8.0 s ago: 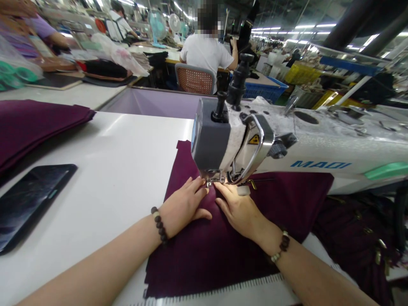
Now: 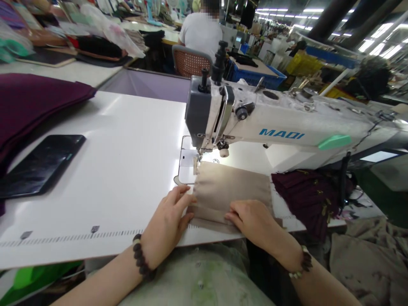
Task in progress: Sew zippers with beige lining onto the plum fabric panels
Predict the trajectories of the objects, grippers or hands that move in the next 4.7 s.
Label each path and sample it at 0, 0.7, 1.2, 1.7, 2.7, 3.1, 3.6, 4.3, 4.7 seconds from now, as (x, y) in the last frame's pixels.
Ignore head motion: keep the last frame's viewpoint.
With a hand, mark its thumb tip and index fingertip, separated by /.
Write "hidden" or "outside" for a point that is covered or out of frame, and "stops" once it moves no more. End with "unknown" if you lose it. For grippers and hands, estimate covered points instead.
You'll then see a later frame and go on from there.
beige lining piece: (231, 192) (234, 206) (225, 201) (221, 199) (223, 198) hidden hidden (227, 192) (223, 195)
plum zipper: hidden hidden hidden hidden hidden hidden (314, 174) (199, 194) (199, 197)
left hand: (188, 210)/(195, 208) (188, 189)/(197, 179) (190, 169)/(199, 163) (201, 226)/(213, 221) (189, 234)/(204, 225) unknown
right hand: (228, 215)/(235, 220) (208, 197)/(199, 184) (204, 179)/(201, 166) (205, 177)/(197, 166) (212, 297)/(199, 273) (307, 189)/(294, 180) (315, 170)/(306, 170) (202, 215)/(196, 214) (207, 193)/(199, 194)

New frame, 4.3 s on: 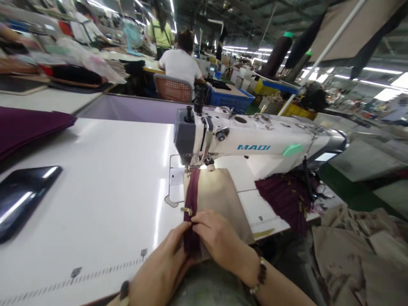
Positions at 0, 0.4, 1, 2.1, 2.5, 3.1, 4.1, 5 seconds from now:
beige lining piece: (218, 204) (214, 207) (216, 215) (223, 220) (223, 218) (223, 213) stops
plum zipper: (191, 211) (192, 214) (195, 217) (197, 231) (198, 226) (199, 221) stops
left hand: (190, 252)/(193, 244) (190, 254)/(191, 257) (194, 261)/(200, 254) (185, 199)/(190, 195) (188, 197)/(193, 187) (189, 192)/(192, 185) (204, 256)/(209, 254) (200, 255)/(208, 257)
right hand: (197, 231)/(190, 232) (199, 208)/(191, 211) (195, 202)/(190, 187) (197, 208)/(189, 192) (199, 203)/(190, 188) (198, 198)/(189, 184) stops

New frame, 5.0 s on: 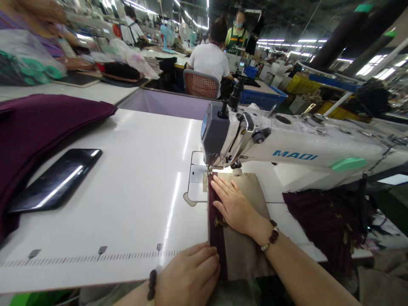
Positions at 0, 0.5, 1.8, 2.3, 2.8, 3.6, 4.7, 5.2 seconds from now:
beige lining piece: (244, 225) (243, 225) (235, 187) (238, 188) (241, 188) (237, 188) (242, 193) (245, 210)
plum zipper: (217, 224) (216, 225) (214, 199) (213, 199) (213, 200) (211, 200) (213, 206) (217, 209)
black smartphone: (59, 178) (59, 178) (59, 178) (59, 178) (59, 178) (103, 215) (116, 209) hidden
plum fabric panel with slit: (43, 128) (43, 128) outside outside outside outside outside (151, 213)
left hand: (218, 268)/(225, 271) outside/(227, 292) (5, 178)/outside outside (50, 155)/(42, 149) (129, 194)/(111, 168) outside (194, 199)/(188, 200)

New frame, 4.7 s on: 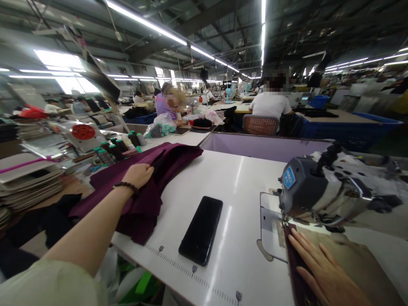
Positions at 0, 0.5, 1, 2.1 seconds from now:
beige lining piece: (347, 268) (360, 301) outside (358, 273)
plum zipper: (297, 268) (305, 275) (308, 273) hidden
plum fabric panel with slit: (142, 177) (238, 247) (238, 237) (251, 234)
left hand: (154, 166)/(150, 174) (277, 248)/(266, 246) outside/(286, 295) (285, 287)/(305, 284)
right hand: (297, 268)/(288, 238) (300, 263)/(288, 235) (304, 264)/(290, 234) (307, 258)/(286, 235)

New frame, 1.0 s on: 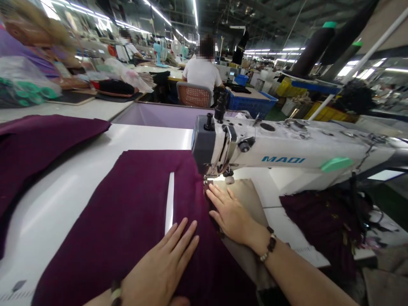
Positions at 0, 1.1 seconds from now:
beige lining piece: (245, 221) (245, 201)
left hand: outside/(200, 242) (189, 242)/(207, 229)
right hand: (214, 211)/(206, 192) (219, 205)/(206, 194)

